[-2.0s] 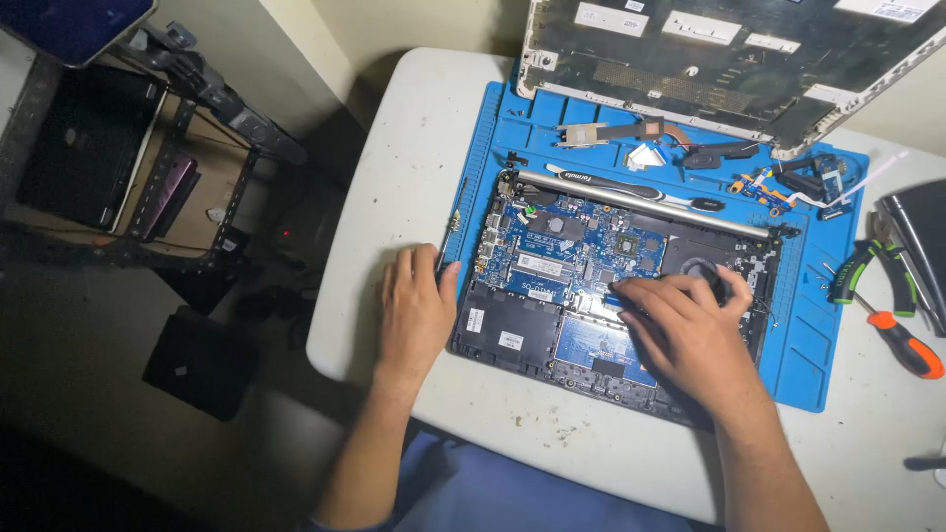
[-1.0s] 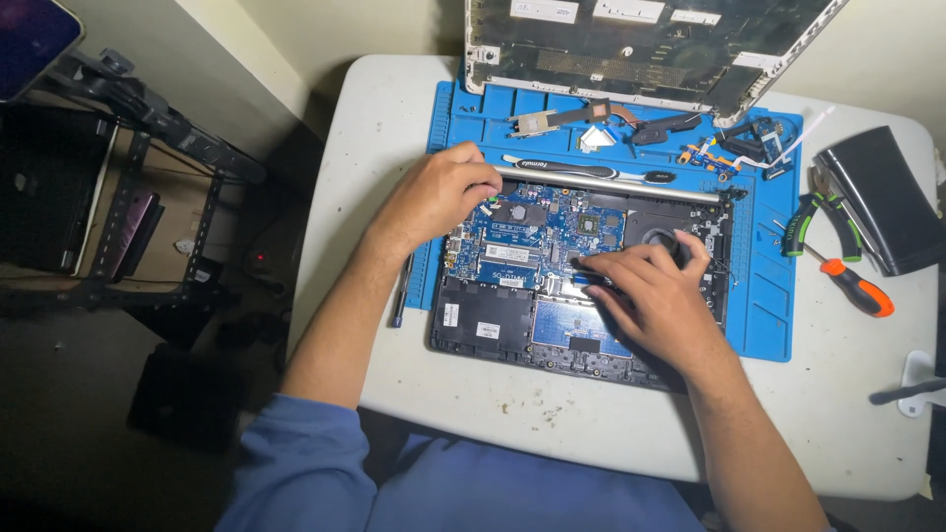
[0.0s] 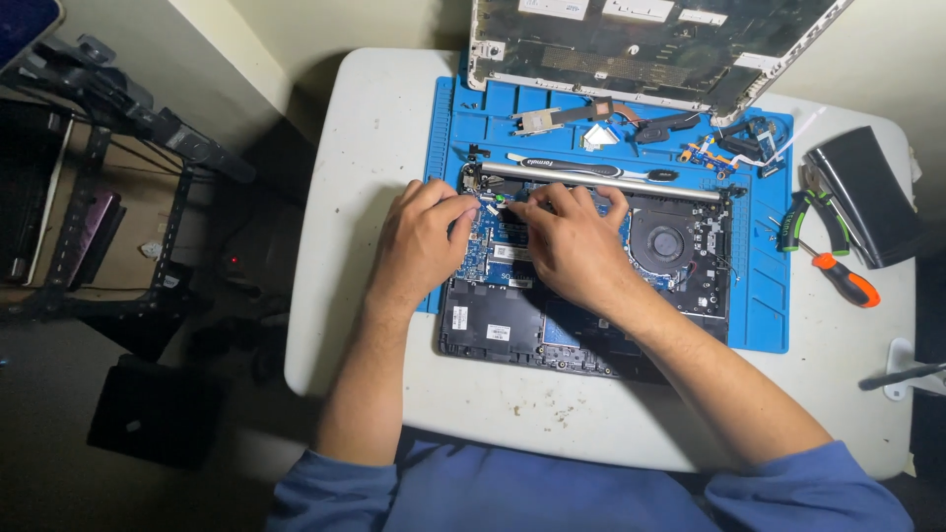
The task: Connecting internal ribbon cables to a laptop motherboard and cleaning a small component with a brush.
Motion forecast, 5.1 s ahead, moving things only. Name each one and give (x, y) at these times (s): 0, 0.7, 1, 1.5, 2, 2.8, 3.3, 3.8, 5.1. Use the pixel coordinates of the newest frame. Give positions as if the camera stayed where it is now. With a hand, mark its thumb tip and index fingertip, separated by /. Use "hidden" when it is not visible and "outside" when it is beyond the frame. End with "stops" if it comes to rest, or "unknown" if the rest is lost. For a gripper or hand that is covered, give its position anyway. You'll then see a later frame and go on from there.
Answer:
left hand: (470, 211)/(475, 208) (477, 215)/(492, 208) (484, 217)/(498, 207) (473, 215)/(494, 206) (477, 205)/(491, 202) (465, 210)/(486, 215) (465, 209)/(489, 211) stops
right hand: (538, 233)/(520, 215) (532, 247)/(512, 219) (527, 246)/(511, 214) (524, 246)/(508, 215) (522, 239)/(510, 217) (529, 240)/(510, 216) (518, 228)/(514, 211) (510, 218)/(512, 213) (510, 210)/(514, 208)

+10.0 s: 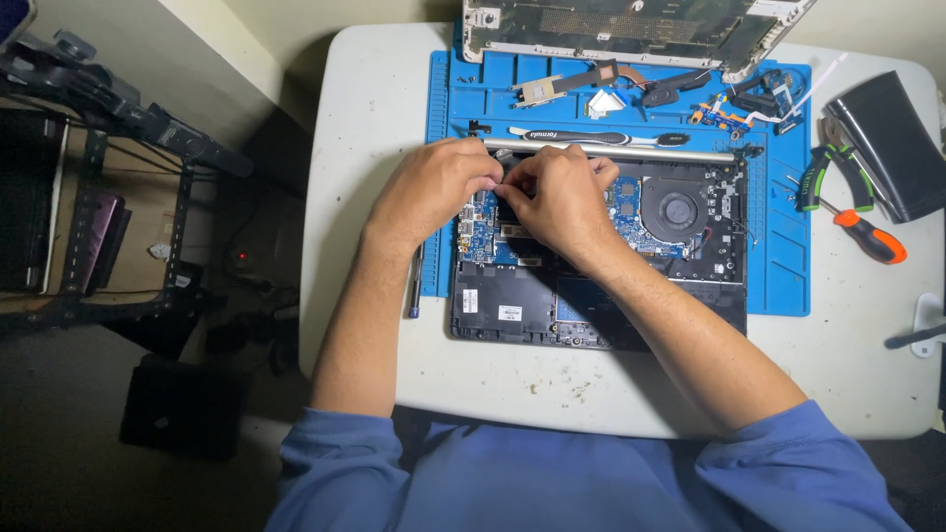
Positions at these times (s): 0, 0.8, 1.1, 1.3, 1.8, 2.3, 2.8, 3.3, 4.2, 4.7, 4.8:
thin internal cable with white connector and green tag: (500, 177) (496, 173) (489, 164) (499, 165) (496, 163) (483, 160) (485, 163) (485, 165) (485, 161) (490, 172) (494, 172)
left hand: (495, 184)/(500, 177) (484, 169)/(491, 167) (471, 152)/(481, 143) (495, 155)/(505, 142) (486, 145)/(495, 143) (472, 147)/(479, 141) (474, 152)/(481, 147) (473, 154)/(480, 148) stops
right hand: (508, 195)/(512, 192) (518, 188)/(515, 166) (572, 217)/(588, 206) (582, 233)/(610, 241) (558, 242)/(568, 238) (502, 185)/(493, 175) (512, 179)/(505, 169) (510, 175)/(517, 178) (498, 176)/(504, 170) (532, 212)/(537, 201) (567, 223)/(572, 216)

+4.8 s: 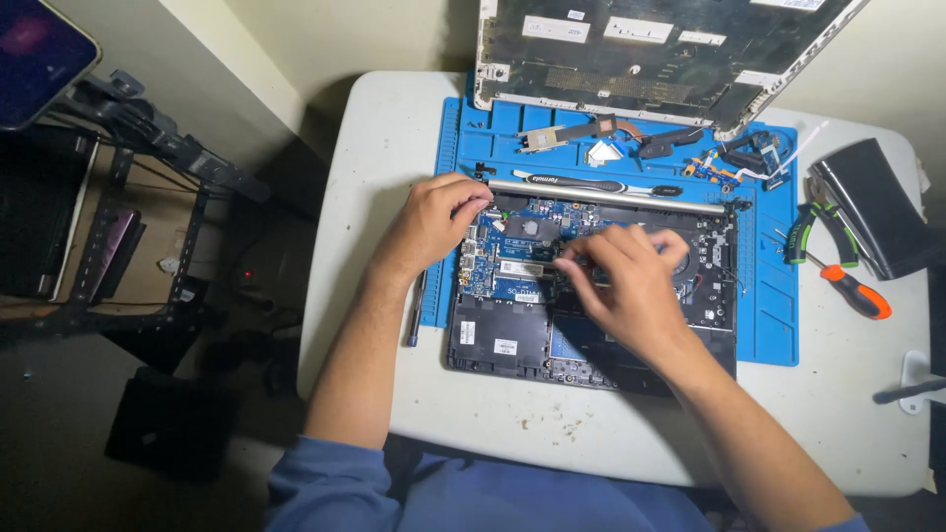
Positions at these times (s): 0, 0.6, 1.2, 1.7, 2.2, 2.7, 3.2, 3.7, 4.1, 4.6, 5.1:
left hand: (482, 200)/(492, 192) (485, 195)/(494, 187) (481, 196)/(491, 189) (492, 204)/(498, 201) (494, 206)/(498, 204) stops
right hand: (563, 265)/(569, 259) (511, 227)/(504, 219) (506, 228)/(501, 221) (511, 241)/(501, 225) (519, 247)/(505, 225) (519, 243)/(508, 227) (520, 241)/(514, 226) (520, 243)/(516, 227) (519, 244)/(516, 230) (518, 245)/(511, 219) (517, 245)/(517, 225)

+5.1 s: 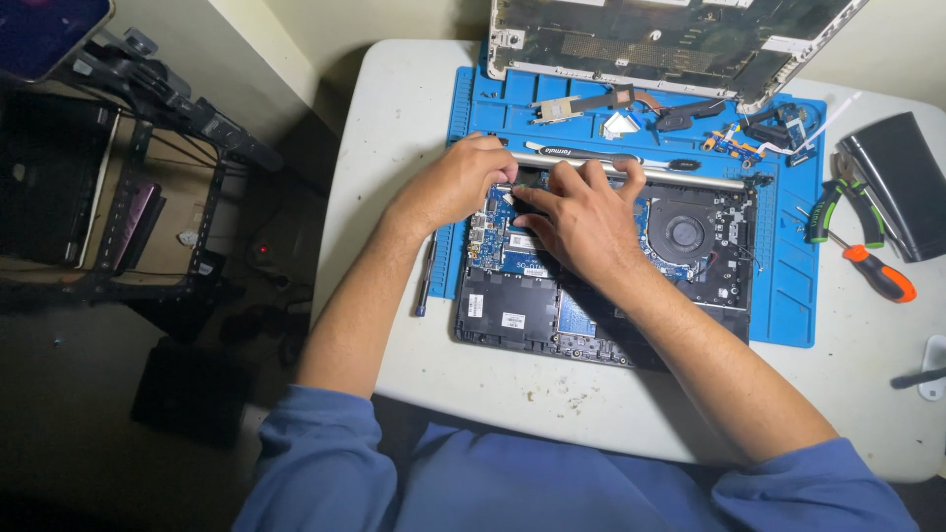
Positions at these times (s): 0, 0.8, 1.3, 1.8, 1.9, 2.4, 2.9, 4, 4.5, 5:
right hand: (529, 216)/(530, 196) (531, 198)/(530, 194) (533, 197)/(531, 193) (531, 200)/(528, 198) (534, 196)/(531, 194) (527, 198)/(526, 182) (530, 195)/(521, 189) (534, 194)/(525, 189) stops

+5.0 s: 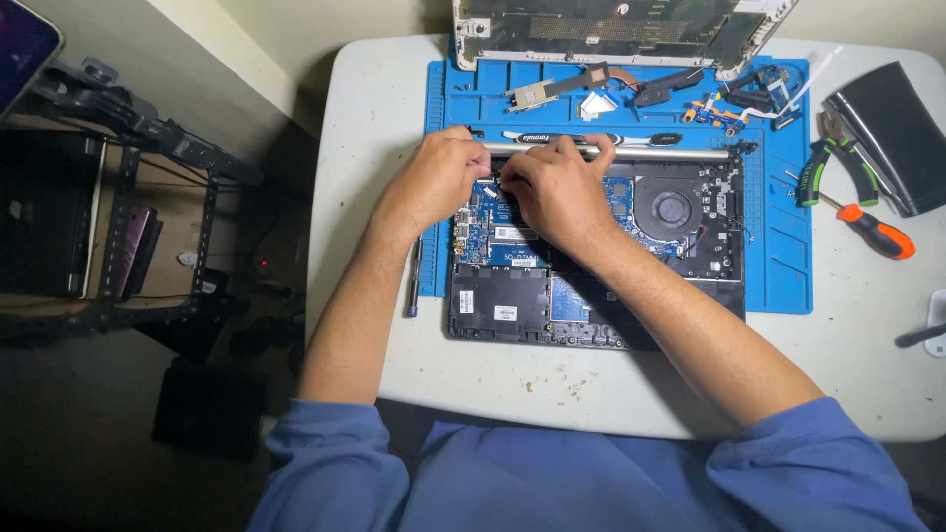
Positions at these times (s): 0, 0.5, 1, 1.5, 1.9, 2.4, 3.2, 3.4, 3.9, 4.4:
left hand: (481, 168)/(480, 175) (481, 168)/(480, 181) (482, 174)/(482, 179) (470, 178)/(486, 178) (467, 170)/(488, 164) (455, 183)/(481, 181) (469, 187)/(486, 166) (477, 185)/(485, 170) stops
right hand: (519, 187)/(513, 180) (519, 188)/(514, 185) (520, 189)/(515, 187) (515, 190)/(513, 179) (512, 194)/(512, 177) (508, 192)/(506, 181) (513, 179)/(510, 181) (511, 178)/(510, 178) (502, 191)/(501, 189) (499, 197)/(502, 193)

